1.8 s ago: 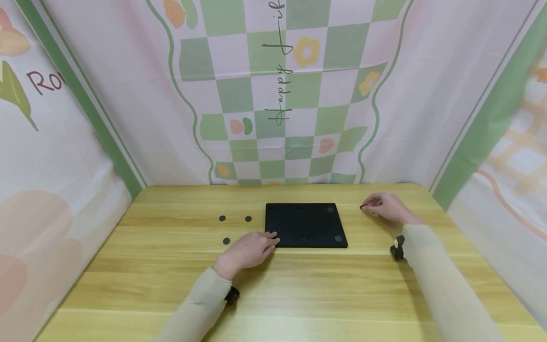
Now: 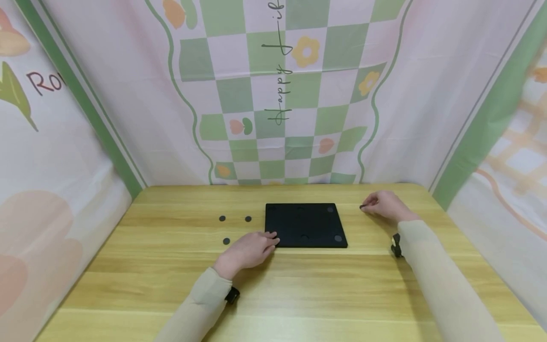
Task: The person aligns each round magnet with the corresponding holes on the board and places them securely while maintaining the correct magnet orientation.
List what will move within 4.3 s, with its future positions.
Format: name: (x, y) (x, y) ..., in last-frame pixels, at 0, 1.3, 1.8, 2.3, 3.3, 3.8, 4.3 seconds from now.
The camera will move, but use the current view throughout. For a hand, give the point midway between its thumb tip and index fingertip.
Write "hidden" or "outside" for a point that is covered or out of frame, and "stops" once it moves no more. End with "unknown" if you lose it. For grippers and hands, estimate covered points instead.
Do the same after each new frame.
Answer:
small round black magnet: (362, 207) (363, 206) (362, 207) (359, 205) (350, 204) (345, 205) (342, 205)
right hand: (374, 207) (375, 208) (375, 208) (371, 208) (362, 207) (358, 207) (355, 207)

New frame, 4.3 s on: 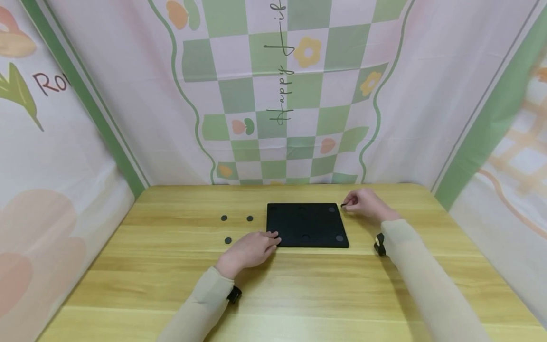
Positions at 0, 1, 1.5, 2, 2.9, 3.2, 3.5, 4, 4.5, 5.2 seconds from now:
small round black magnet: (344, 205) (333, 205) (328, 205) (324, 206) (316, 206) (313, 206) (311, 205) (309, 206) (307, 207) (305, 208)
right hand: (356, 207) (345, 206) (339, 206) (335, 206) (326, 207) (325, 206) (322, 206) (320, 207) (318, 207) (316, 209)

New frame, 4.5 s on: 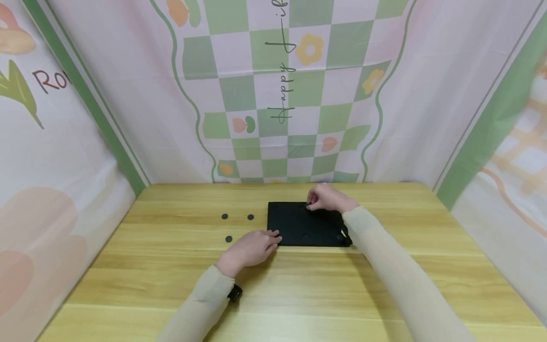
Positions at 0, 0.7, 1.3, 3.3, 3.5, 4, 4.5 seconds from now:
right hand: (319, 206) (317, 208) (314, 208) (317, 206) (319, 207) (327, 209) (333, 215)

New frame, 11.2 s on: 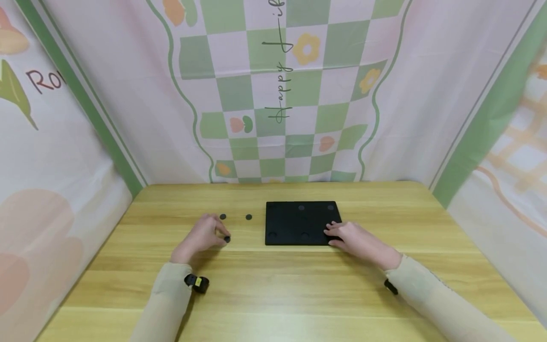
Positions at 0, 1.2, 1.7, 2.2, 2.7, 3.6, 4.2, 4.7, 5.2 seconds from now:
small round black magnet: (227, 239) (229, 238) (231, 236) (235, 235) (240, 235) (250, 234) (256, 232) (262, 230) (266, 230)
left hand: (240, 241) (241, 240) (245, 239) (248, 238) (252, 237) (262, 235) (269, 235) (274, 233) (279, 232)

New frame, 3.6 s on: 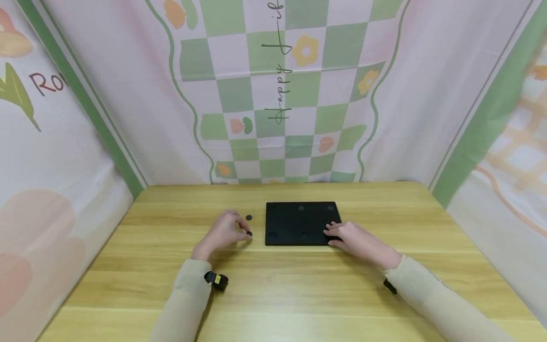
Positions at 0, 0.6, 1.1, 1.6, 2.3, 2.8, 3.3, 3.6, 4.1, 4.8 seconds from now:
small round black magnet: (250, 234) (256, 232) (262, 231) (266, 230) (276, 229) (282, 230) (289, 230) (293, 231) (298, 233) (304, 234)
left hand: (261, 235) (269, 235) (274, 234) (279, 233) (289, 232) (294, 232) (301, 233) (305, 234) (311, 235) (316, 236)

